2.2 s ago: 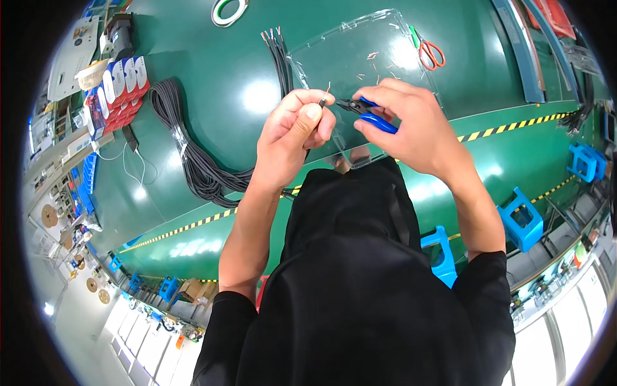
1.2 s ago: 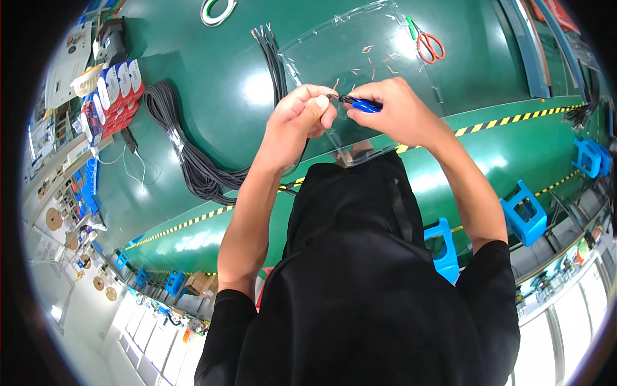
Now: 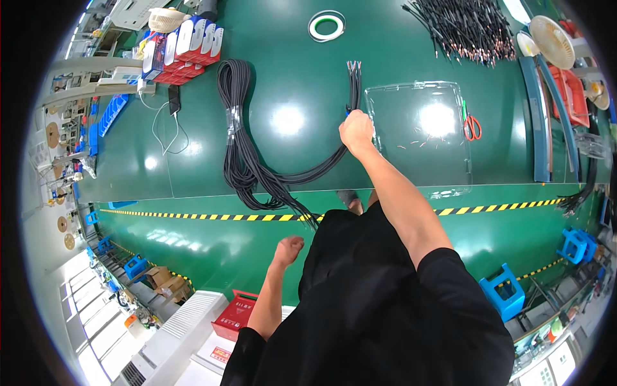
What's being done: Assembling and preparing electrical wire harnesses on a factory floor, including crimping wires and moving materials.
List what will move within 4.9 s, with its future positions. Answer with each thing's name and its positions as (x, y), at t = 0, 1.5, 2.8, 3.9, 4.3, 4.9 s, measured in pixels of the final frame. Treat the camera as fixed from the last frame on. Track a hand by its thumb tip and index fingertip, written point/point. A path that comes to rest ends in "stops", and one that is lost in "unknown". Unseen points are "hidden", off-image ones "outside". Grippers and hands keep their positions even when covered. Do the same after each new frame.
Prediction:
blue-handled wire cutters: (348, 113) (360, 123) (416, 140) (429, 148) (423, 151) (368, 145)
black cable with stripped end: (352, 92) (334, 152) (396, 134) (410, 135) (408, 136) (320, 222)
left hand: (302, 242)/(301, 241) (327, 151)/(348, 151) (395, 143)/(398, 132) (412, 138)/(416, 132) (411, 138)/(411, 134) (338, 199)/(343, 202)
right hand: (347, 123)/(354, 120) (343, 118)/(344, 129) (406, 143)/(411, 127) (427, 154)/(428, 143) (418, 155)/(421, 157) (364, 151)/(371, 148)

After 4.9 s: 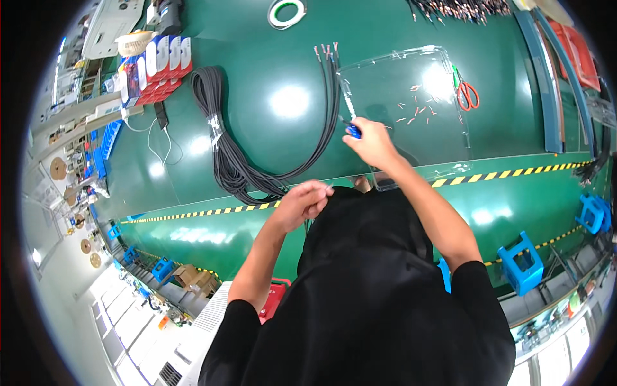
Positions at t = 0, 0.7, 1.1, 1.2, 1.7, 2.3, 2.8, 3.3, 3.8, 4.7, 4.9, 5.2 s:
blue-handled wire cutters: (352, 129) (322, 117) (309, 178) (321, 179) (323, 110) (326, 111) (330, 119) (362, 143) (390, 145) (394, 148) (396, 147) (400, 139)
black cable with stripped end: hidden (309, 73) (273, 132) (272, 155) (298, 148) (297, 146) (307, 155) (331, 155) (343, 148) (361, 137) (363, 136) (372, 127)
left hand: (324, 193)/(330, 195) (281, 173)/(283, 169) (252, 109)/(261, 100) (256, 119)/(266, 108) (296, 148)/(316, 148) (294, 147)/(315, 146) (301, 157)/(317, 144) (334, 160)/(336, 144) (335, 147)/(350, 144) (354, 135)/(370, 131) (356, 135)/(372, 132) (369, 126)/(377, 127)
right hand: (347, 137)/(355, 132) (315, 123)/(321, 114) (307, 179)/(302, 168) (314, 182)/(313, 170) (300, 115)/(308, 127) (306, 117)/(309, 127) (314, 137)/(313, 130) (342, 155)/(344, 136) (360, 145)/(368, 123) (391, 156)/(391, 137) (390, 161)/(390, 143) (392, 150)/(395, 145)

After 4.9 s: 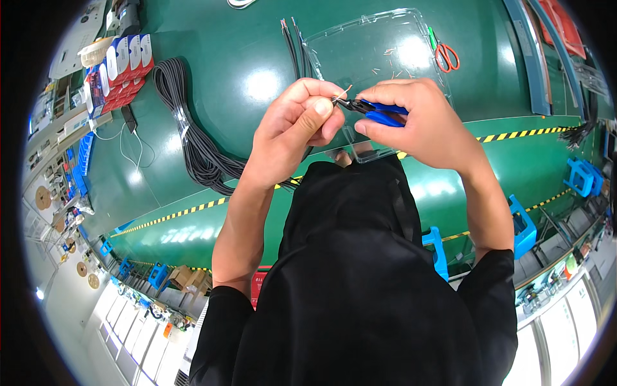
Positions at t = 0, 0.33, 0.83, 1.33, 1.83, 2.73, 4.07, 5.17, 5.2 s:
blue-handled wire cutters: (373, 110) (377, 103) (393, 84) (348, 79) (303, 78) (284, 75) (288, 103) (295, 104) (293, 108)
black cable with stripped end: (334, 101) (344, 92) (355, 84) (275, 216) hidden hidden hidden hidden hidden
black cable with stripped end: hidden hidden hidden (303, 45) (286, 60) (263, 126) (267, 132) (276, 122) (276, 121)
left hand: (324, 101)/(343, 96) (340, 91)/(350, 92) (360, 75)/(359, 78) (280, 211)/(286, 210) (266, 139)/(269, 134) (261, 125)/(271, 111) (262, 134)/(265, 122) (282, 124)/(279, 119) (282, 124)/(280, 118)
right hand: (368, 126)/(366, 106) (368, 116)/(372, 110) (385, 92)/(391, 96) (302, 83)/(306, 81) (302, 87)/(310, 77) (263, 87)/(271, 89) (273, 97)/(277, 112) (288, 115)/(284, 100) (289, 118)/(283, 101)

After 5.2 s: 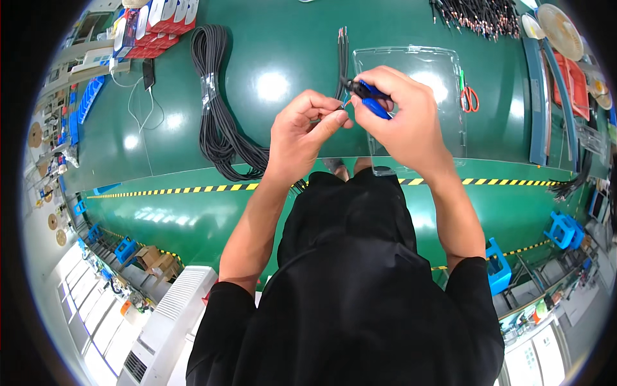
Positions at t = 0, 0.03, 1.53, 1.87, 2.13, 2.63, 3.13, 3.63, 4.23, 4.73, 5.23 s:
blue-handled wire cutters: (369, 98) (366, 101) (384, 100) (417, 101) (425, 123) (424, 124) (427, 124) (426, 125) (425, 124) (436, 117) (426, 124)
black cable with stripped end: (340, 109) (340, 109) (355, 111) (372, 101) (395, 102) (406, 107) stops
left hand: (340, 114)/(339, 109) (341, 114)/(339, 108) (350, 108)/(365, 106) (367, 100)/(379, 101) (390, 99)/(401, 102) (405, 103)/(411, 106) (407, 104)/(411, 108) (406, 105)/(410, 107) (408, 106)/(410, 103) (408, 112)/(407, 106) (408, 113)/(408, 105)
right hand: (359, 106)/(360, 92) (359, 109)/(360, 93) (369, 108)/(369, 91) (403, 104)/(409, 96) (421, 128)/(426, 114) (423, 129)/(426, 116) (422, 128)/(423, 121) (421, 126)/(421, 128) (421, 125)/(420, 118) (430, 121)/(424, 120) (425, 129)/(425, 118)

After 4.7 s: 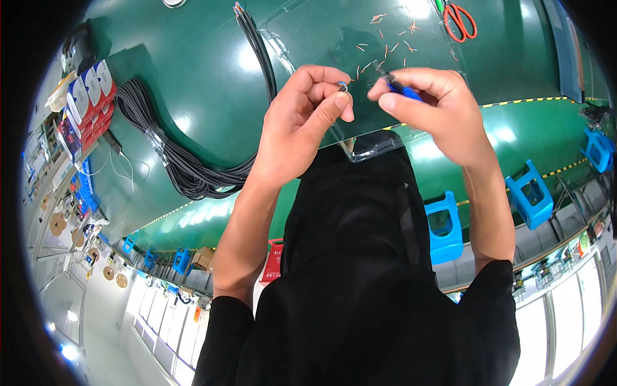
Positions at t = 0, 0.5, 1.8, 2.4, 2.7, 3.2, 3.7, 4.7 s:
blue-handled wire cutters: (398, 88) (384, 104) (384, 70) (394, 95) (380, 104) (378, 104) (384, 102) (374, 103)
left hand: (345, 98)/(345, 82) (345, 100)/(345, 82) (348, 105)/(339, 66) (338, 102)/(347, 83) (339, 101)/(348, 83) (340, 101)/(345, 82) (338, 95)/(341, 73) (335, 98)/(342, 80)
right hand: (385, 102)/(380, 97) (383, 115)/(381, 91) (352, 79)/(360, 69) (384, 103)/(389, 81) (383, 111)/(379, 86) (378, 115)/(376, 95) (378, 110)/(381, 87) (378, 111)/(374, 87)

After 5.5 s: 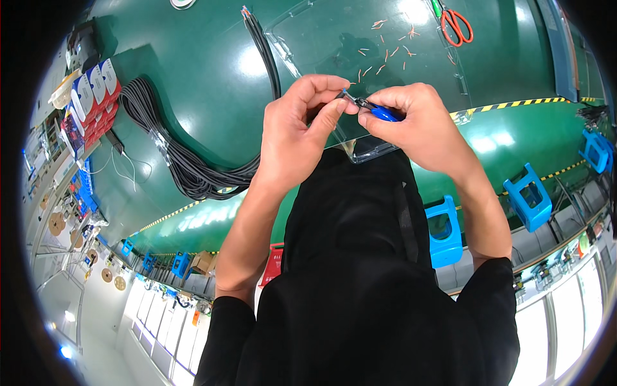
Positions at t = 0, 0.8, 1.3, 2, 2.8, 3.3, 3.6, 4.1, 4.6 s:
blue-handled wire cutters: (379, 111) (375, 108) (376, 108) (414, 58) (269, 65) (270, 156) (314, 128) (274, 107) (323, 97)
black cable with stripped end: (341, 95) (343, 96) (342, 96) (319, 98) hidden hidden hidden hidden hidden
black cable with stripped end: hidden hidden hidden hidden (251, 37) (210, 131) (210, 155) (235, 149) (261, 132)
left hand: (343, 102)/(341, 87) (345, 101)/(340, 86) (346, 101)/(341, 86) (319, 96)/(330, 93) (256, 232)/(255, 232) (170, 148)/(190, 115) (197, 151)/(224, 133) (233, 153)/(259, 134) (257, 143)/(274, 114)
right hand: (370, 121)/(376, 117) (376, 115)/(374, 94) (374, 115)/(377, 108) (420, 67)/(418, 51) (275, 75)/(279, 62) (261, 162)/(256, 143) (275, 148)/(280, 135) (241, 125)/(258, 125) (287, 122)/(283, 107)

